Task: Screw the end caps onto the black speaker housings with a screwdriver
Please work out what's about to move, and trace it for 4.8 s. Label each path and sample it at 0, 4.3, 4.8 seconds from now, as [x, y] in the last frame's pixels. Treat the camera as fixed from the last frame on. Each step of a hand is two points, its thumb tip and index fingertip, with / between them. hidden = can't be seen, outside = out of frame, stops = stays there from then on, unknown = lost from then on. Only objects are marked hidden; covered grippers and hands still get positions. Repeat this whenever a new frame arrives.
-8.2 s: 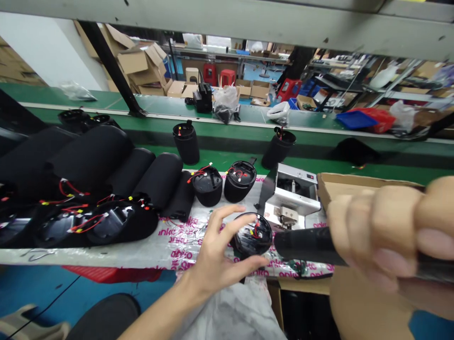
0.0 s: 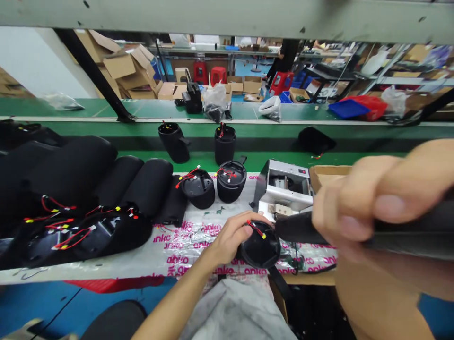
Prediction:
black electric screwdriver: [369, 230] [365, 237] [369, 247]
left hand: [256, 227]/[271, 226] [234, 259]/[229, 225] [264, 249]/[263, 215]

